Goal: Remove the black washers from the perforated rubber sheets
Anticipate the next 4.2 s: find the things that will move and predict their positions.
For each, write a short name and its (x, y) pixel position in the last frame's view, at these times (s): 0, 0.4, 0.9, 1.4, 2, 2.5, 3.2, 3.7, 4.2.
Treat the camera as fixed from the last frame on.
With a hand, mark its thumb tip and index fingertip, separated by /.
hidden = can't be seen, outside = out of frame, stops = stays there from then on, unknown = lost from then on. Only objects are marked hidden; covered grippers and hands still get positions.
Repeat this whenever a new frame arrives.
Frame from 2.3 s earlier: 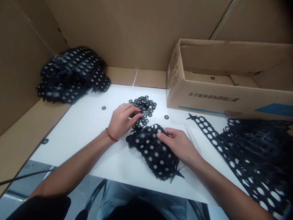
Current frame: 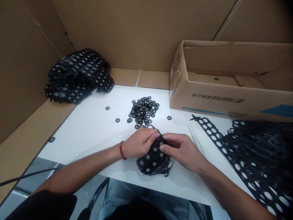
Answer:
black perforated rubber sheet with washers: (154, 156) (154, 150) (155, 145) (156, 153) (158, 154) (156, 143) (156, 158) (157, 153) (155, 144)
left hand: (159, 133)/(151, 143) (140, 112)/(137, 123) (142, 111)/(134, 121) (159, 130)/(155, 140) (158, 130)/(151, 142) (140, 109)/(138, 115) (161, 131)/(155, 141) (159, 128)/(149, 139) (139, 107)/(139, 117)
right hand: (159, 146)/(160, 149) (158, 139)/(166, 146) (162, 139)/(160, 137) (162, 141)/(159, 140) (162, 139)/(157, 136) (163, 131)/(164, 135) (160, 143)/(158, 146) (163, 137)/(160, 140) (163, 130)/(166, 140)

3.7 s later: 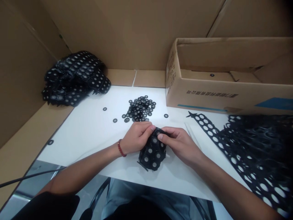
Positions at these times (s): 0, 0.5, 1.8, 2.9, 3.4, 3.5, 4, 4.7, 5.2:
black perforated rubber sheet with washers: (153, 150) (151, 142) (148, 141) (154, 149) (153, 151) (153, 151) (151, 145) (184, 140) hidden
left hand: (155, 126)/(146, 137) (135, 106)/(136, 117) (140, 108)/(140, 118) (158, 134)/(154, 142) (156, 131)/(150, 143) (156, 130)/(149, 142) (153, 118)/(147, 131) (134, 109)/(132, 108) (148, 116)/(146, 103)
right hand: (158, 135)/(156, 138) (159, 128)/(163, 137) (157, 132)/(158, 140) (159, 131)/(166, 143) (159, 133)/(167, 145) (159, 133)/(166, 145) (159, 134)/(163, 146) (226, 103)/(234, 119) unknown

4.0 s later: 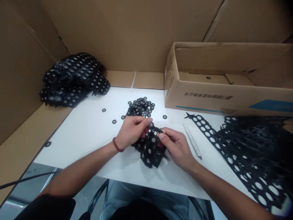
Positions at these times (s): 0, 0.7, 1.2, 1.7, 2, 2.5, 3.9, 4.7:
black perforated rubber sheet with washers: (151, 145) (183, 139) hidden hidden hidden (166, 140) (158, 132) (159, 132)
left hand: (153, 119)/(147, 132) (133, 110)/(131, 109) (147, 117)/(145, 105) (167, 138)/(168, 122) (151, 107)/(152, 99) (128, 132)/(130, 124) (138, 130)/(138, 133) (126, 114)/(126, 113)
right hand: (159, 135)/(162, 147) (222, 105)/(230, 120) unknown

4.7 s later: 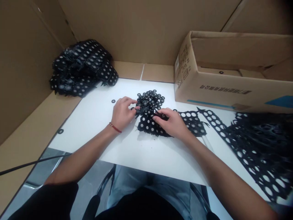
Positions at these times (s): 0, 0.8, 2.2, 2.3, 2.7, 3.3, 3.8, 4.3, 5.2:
black perforated rubber sheet with washers: (170, 124) (174, 125) (176, 125) (175, 126) (173, 124) (178, 125) (165, 121) (163, 130) (162, 130)
left hand: (137, 106)/(137, 104) (150, 122)/(153, 119) (156, 124)/(154, 120) (155, 123)/(152, 122) (137, 102)/(139, 104) (163, 118)/(165, 112) (160, 102)/(164, 102) (148, 106)/(153, 102) (149, 104)/(149, 105)
right hand: (155, 117)/(156, 118) (154, 121)/(155, 123) (159, 120)/(159, 112) (158, 120)/(159, 113) (162, 117)/(161, 106) (167, 114)/(167, 117) (170, 109)/(177, 116) (169, 123)/(169, 124) (166, 121)/(171, 127)

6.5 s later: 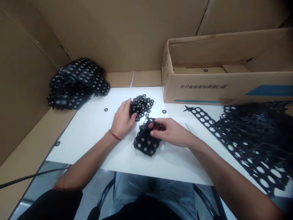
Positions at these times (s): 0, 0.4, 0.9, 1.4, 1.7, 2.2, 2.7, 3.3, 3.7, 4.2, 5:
black perforated rubber sheet with washers: (148, 137) (150, 134) (148, 135) (148, 138) (152, 128) (146, 130) (146, 132) (148, 131) (147, 134) (146, 132) (149, 133)
left hand: (135, 112)/(134, 101) (151, 133)/(152, 123) (145, 122)/(145, 131) (135, 111)/(137, 108) (152, 134)/(155, 123) (145, 119)/(146, 123) (126, 101)/(131, 107) (138, 115)/(140, 109) (147, 121)/(148, 122) (127, 103)/(133, 107) (141, 112)/(144, 116)
right hand: (153, 132)/(153, 133) (153, 128)/(153, 128) (151, 127)/(152, 130) (156, 137)/(151, 132) (153, 128)/(151, 128) (153, 126)/(153, 131) (150, 124)/(157, 128) (149, 131)/(152, 127) (148, 131)/(151, 130) (149, 125)/(155, 128) (148, 124)/(154, 127)

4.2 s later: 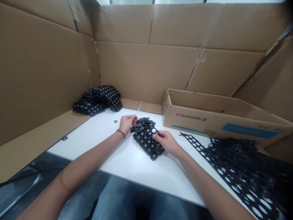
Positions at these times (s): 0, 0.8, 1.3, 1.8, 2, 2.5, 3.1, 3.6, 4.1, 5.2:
black perforated rubber sheet with washers: (149, 141) (151, 143) (150, 143) (153, 145) (152, 144) (152, 142) (154, 145) (156, 139) (166, 138) (151, 133)
left hand: (138, 117)/(140, 122) (147, 124)/(148, 129) (138, 118)/(138, 122) (155, 138)/(155, 136) (147, 123)/(147, 129) (146, 124)/(147, 122) (151, 130)/(148, 139) (139, 122)/(137, 124) (153, 144)/(153, 140) (147, 130)/(147, 123)
right hand: (152, 135)/(157, 139) (152, 132)/(156, 138) (152, 135)/(156, 139) (153, 137)/(154, 138) (153, 136)/(155, 137) (153, 134)/(156, 136) (152, 132)/(153, 135) (171, 130)/(173, 130) (184, 123)/(185, 125) (152, 134)/(155, 137)

